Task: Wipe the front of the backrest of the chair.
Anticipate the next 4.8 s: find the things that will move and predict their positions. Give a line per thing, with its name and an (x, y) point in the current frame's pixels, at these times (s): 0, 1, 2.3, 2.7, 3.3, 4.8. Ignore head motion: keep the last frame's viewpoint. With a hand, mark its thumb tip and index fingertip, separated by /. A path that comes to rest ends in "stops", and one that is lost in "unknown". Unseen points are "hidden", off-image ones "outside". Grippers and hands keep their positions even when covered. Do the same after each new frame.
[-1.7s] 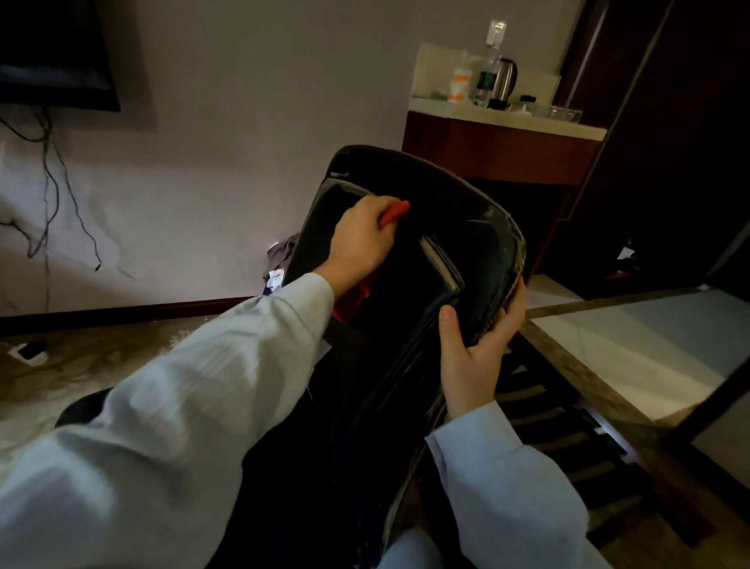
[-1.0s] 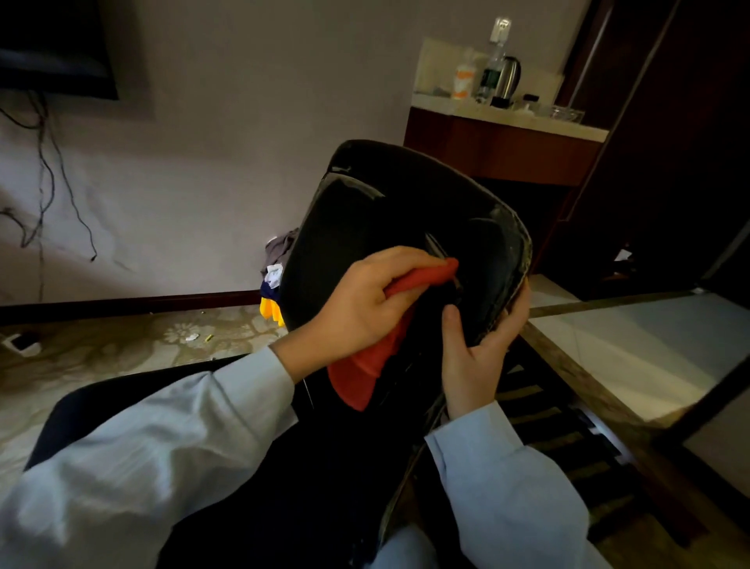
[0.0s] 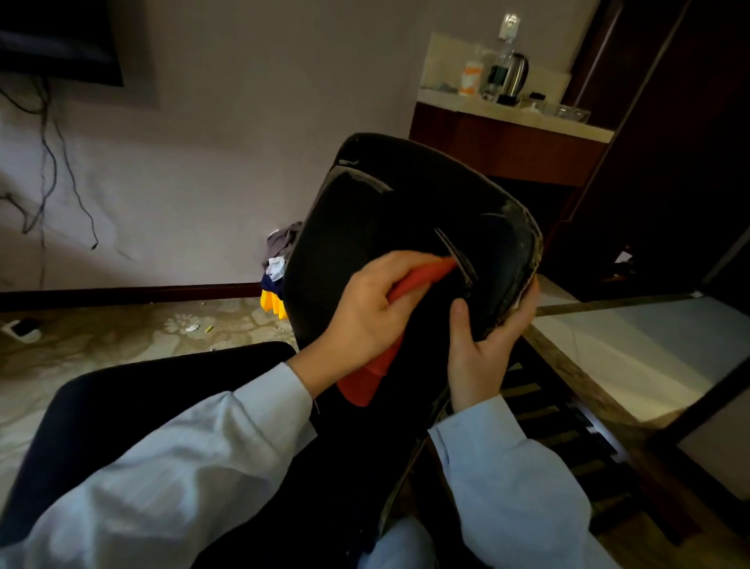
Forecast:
red cloth: (393, 328) (400, 325) hidden (366, 347) (356, 314) (396, 278)
left hand: (423, 279)/(443, 255) (431, 264)/(449, 243) unknown

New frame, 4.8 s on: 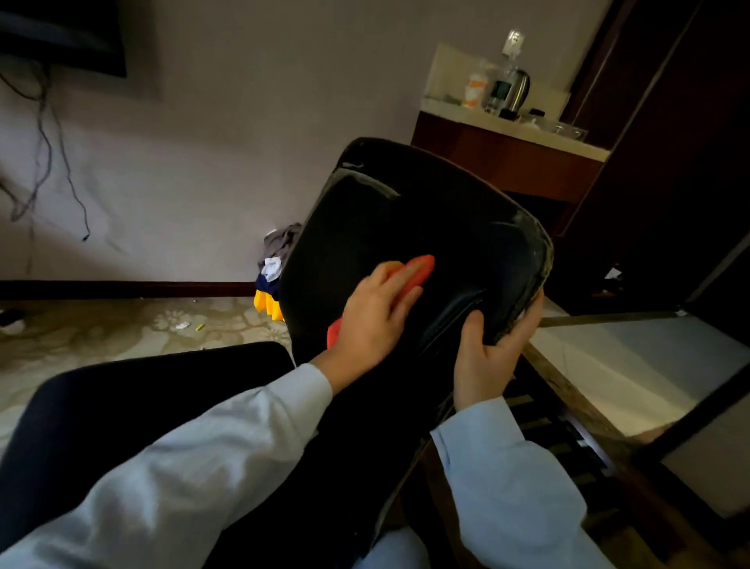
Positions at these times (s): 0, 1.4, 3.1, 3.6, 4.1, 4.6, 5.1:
red cloth: (404, 285) (299, 391) (326, 232) (346, 269) (312, 289) (331, 193) (328, 245)
black leather swivel chair: (369, 346) (337, 348) (350, 332) (339, 337) (337, 332) (353, 305) (352, 313)
left hand: (418, 285)/(426, 255) (283, 330)/(291, 317) (329, 225)/(336, 224) (355, 266)/(362, 250) (314, 233)/(324, 227) (349, 190)/(345, 177) (369, 225)/(370, 206)
right hand: (478, 312)/(539, 278) (379, 364)/(375, 318) (368, 343)/(374, 309) (367, 333)/(370, 318) (357, 290)/(368, 282) (372, 272)/(387, 267) (365, 259)/(369, 229)

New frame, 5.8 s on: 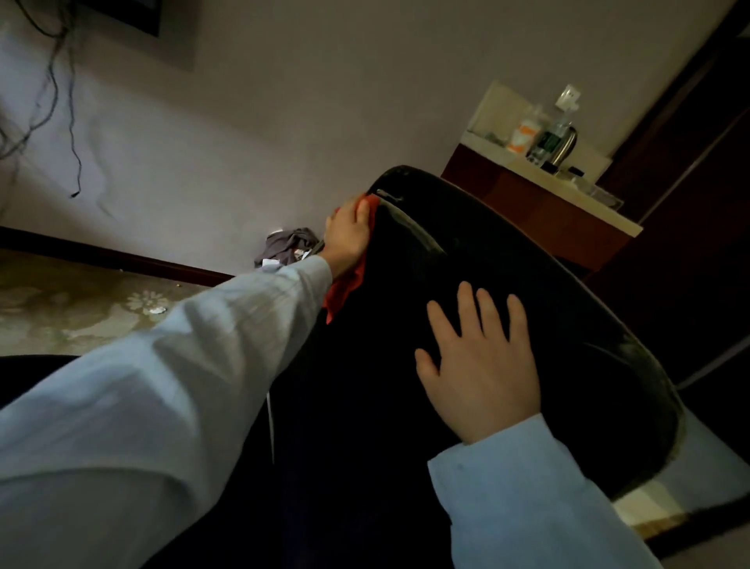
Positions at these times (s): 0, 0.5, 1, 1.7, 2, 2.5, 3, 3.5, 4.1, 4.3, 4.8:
red cloth: (355, 264) (347, 259) (340, 291) (354, 261) (354, 253) (358, 278) (375, 262) (340, 330) (281, 365) (274, 355) (339, 271)
black leather swivel chair: (375, 399) (372, 397) (377, 397) (386, 394) (381, 397) (377, 395) (383, 396) (359, 417) (315, 415) (315, 404) (327, 398)
left hand: (370, 200)/(373, 201) (408, 240)/(418, 229) (365, 216)/(383, 214) (384, 219)/(400, 217) (413, 245)/(433, 238) (393, 208)/(396, 196) (449, 257)/(464, 234) (396, 318)/(406, 288) (288, 365)/(284, 351) (266, 355)/(271, 339) (355, 271)/(352, 246)
right hand: (420, 346)/(437, 302) (423, 369)/(445, 323) (425, 359)/(440, 327) (418, 331)/(428, 278) (420, 333)/(431, 278) (420, 370)/(442, 314) (425, 357)/(456, 295) (412, 377)/(422, 322) (345, 372)/(353, 317) (344, 350)/(343, 303) (362, 335)/(381, 305)

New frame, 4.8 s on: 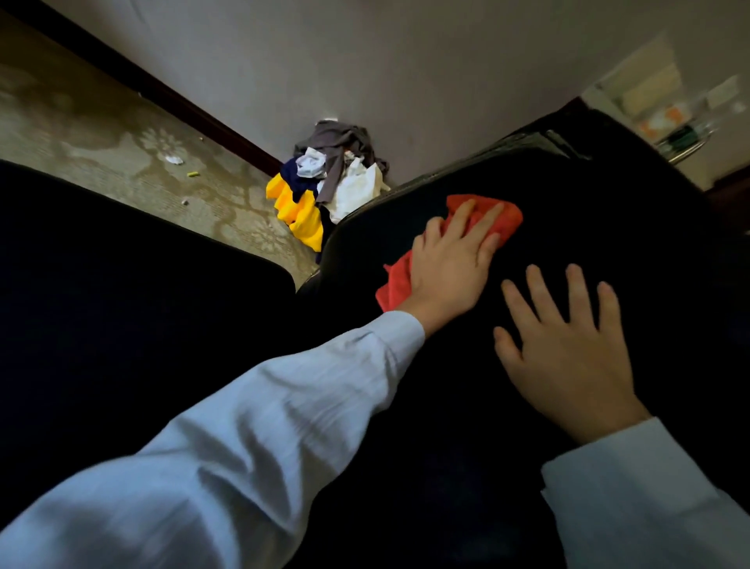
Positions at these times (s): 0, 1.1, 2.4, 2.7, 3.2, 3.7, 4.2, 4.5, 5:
red cloth: (469, 223) (494, 197) (482, 233) (444, 232) (336, 310) (407, 301) (321, 437) (433, 414) (499, 466)
black leather swivel chair: (416, 375) (422, 359) (410, 368) (404, 360) (411, 357) (434, 379) (442, 429) (453, 424) (481, 478)
left hand: (493, 232)/(499, 196) (527, 213)/(535, 178) (509, 248)/(515, 216) (456, 242)/(460, 214) (334, 259)/(339, 250) (424, 314)/(420, 277) (319, 421)/(325, 411) (442, 414)/(442, 377) (518, 493)/(533, 438)
right hand: (498, 326)/(518, 290) (492, 323)/(517, 285) (489, 316)/(513, 279) (486, 317)/(511, 275) (483, 304)/(508, 258) (499, 378)/(523, 331) (538, 479)/(551, 416) (555, 522)/(556, 444) outside/(697, 511)

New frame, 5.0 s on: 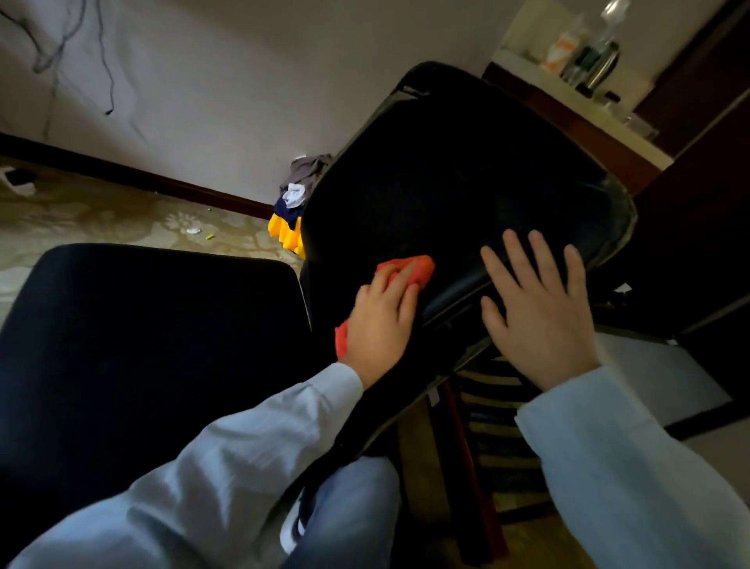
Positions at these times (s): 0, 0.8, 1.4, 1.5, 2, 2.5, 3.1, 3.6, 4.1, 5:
red cloth: (401, 277) (431, 303) (416, 327) (453, 299) (404, 342) (386, 369) (355, 385) (390, 379) (471, 437) (469, 392)
black leather swivel chair: (375, 270) (388, 283) (389, 283) (388, 283) (397, 293) (379, 287) (374, 292) (376, 320) (384, 441) (376, 473)
left hand: (412, 284)/(418, 257) (451, 330)/(463, 293) (425, 347)/(441, 309) (466, 323)/(486, 287) (419, 370)/(432, 338) (388, 385)/(412, 356) (347, 422)/(384, 389) (404, 369)/(424, 340) (556, 371)/(565, 299) (529, 352)/(577, 296)
right hand: (488, 292)/(497, 249) (500, 328)/(491, 280) (479, 350)/(512, 296) (468, 349)/(507, 295) (477, 352)/(534, 299) (448, 362)/(499, 311) (439, 369)/(498, 314) (435, 404)/(497, 348) (441, 443)/(479, 423) (488, 424)/(539, 367)

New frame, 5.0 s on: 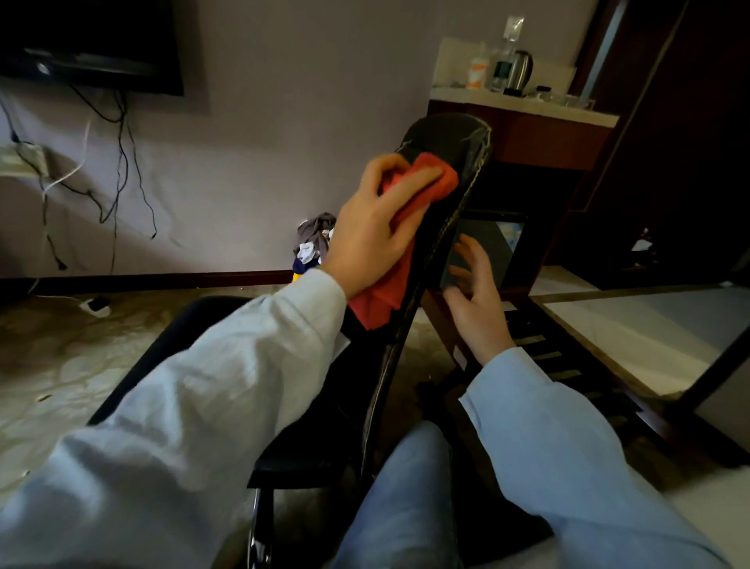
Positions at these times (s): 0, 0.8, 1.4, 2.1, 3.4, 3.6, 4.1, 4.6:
red cloth: (402, 241) (406, 248) (380, 318) (384, 311) (372, 353) (394, 325) (375, 382) (362, 366)
black leather swivel chair: (369, 305) (371, 300) (372, 279) (369, 276) (360, 288) (357, 293) (357, 306) (353, 307)
left hand: (418, 203)/(429, 167) (422, 223)/(441, 192) (394, 301)/(424, 289) (394, 311)/(422, 294) (378, 328)/(388, 301) (394, 274)/(398, 245) (379, 385)/(398, 361) (365, 359)/(375, 334)
right hand: (440, 280)/(454, 231) (425, 270)/(443, 226) (424, 293)/(441, 228) (423, 301)/(441, 238) (406, 342)/(426, 282) (405, 342)/(428, 281) (407, 368)/(416, 305) (402, 389)/(405, 330)

